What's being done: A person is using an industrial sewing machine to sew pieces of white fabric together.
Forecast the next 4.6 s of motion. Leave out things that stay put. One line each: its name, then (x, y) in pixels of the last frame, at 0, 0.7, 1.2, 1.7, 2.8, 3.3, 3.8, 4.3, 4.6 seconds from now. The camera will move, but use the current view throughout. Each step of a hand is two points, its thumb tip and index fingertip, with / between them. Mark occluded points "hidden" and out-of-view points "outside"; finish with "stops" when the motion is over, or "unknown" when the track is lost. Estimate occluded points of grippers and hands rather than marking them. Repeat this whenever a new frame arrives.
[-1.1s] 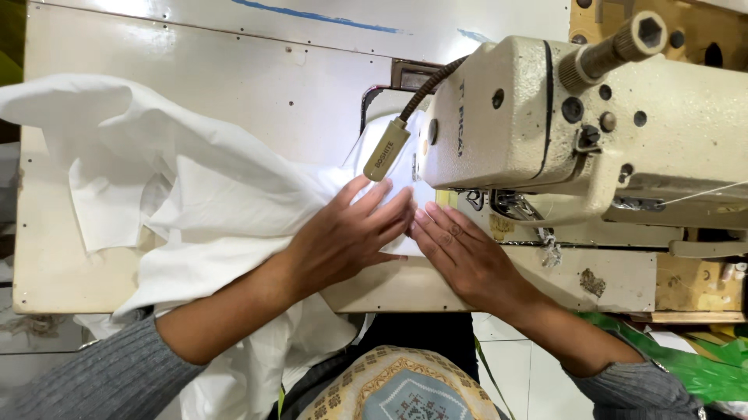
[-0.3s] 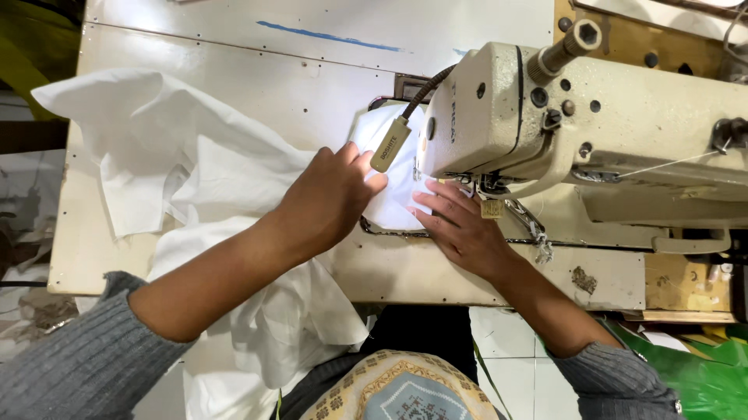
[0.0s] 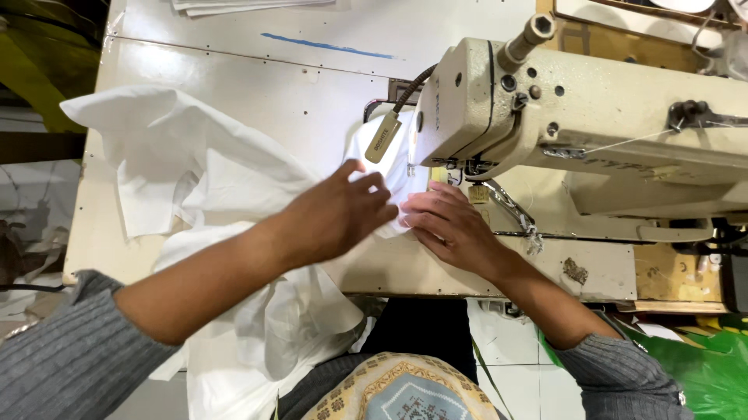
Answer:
white fabric garment: (251, 192) (261, 231) (262, 234) (259, 236) (265, 231) (259, 220) (257, 213) (253, 205) (255, 204)
left hand: (376, 221)/(393, 219) (394, 259)/(399, 259) (412, 271)/(403, 269) (399, 255)/(397, 255) (422, 277)/(409, 262) (418, 288)/(414, 213) (413, 259)/(411, 208) (422, 237)/(404, 188) (405, 245)/(396, 216)
right hand: (408, 230)/(403, 221) (411, 256)/(401, 250) (409, 249)/(401, 245) (415, 244)/(405, 240) (414, 267)/(396, 242) (421, 261)/(405, 240) (420, 249)/(402, 229) (419, 227)/(406, 208) (421, 224)/(408, 208)

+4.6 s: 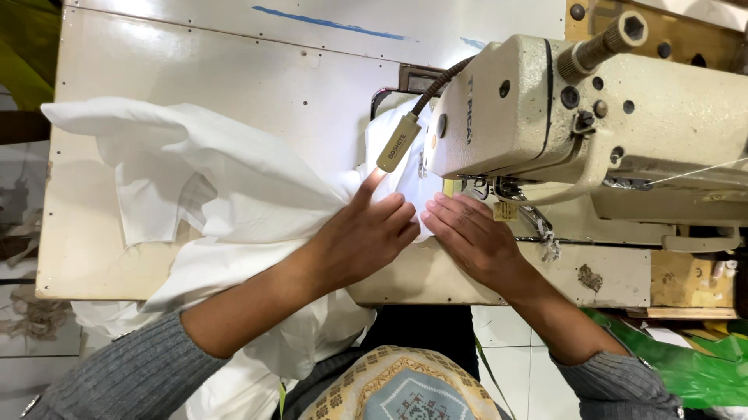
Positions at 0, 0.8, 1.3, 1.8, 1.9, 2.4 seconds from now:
left hand: (413, 252)/(405, 221) (401, 219)/(414, 204) (412, 211)/(415, 201) (403, 212)/(417, 200) (403, 211)/(418, 199) (402, 201)/(421, 190)
right hand: (433, 234)/(420, 217) (437, 216)/(423, 194) (440, 213)/(426, 192) (449, 205)/(434, 192) (451, 199)/(436, 190) (442, 208)/(430, 191)

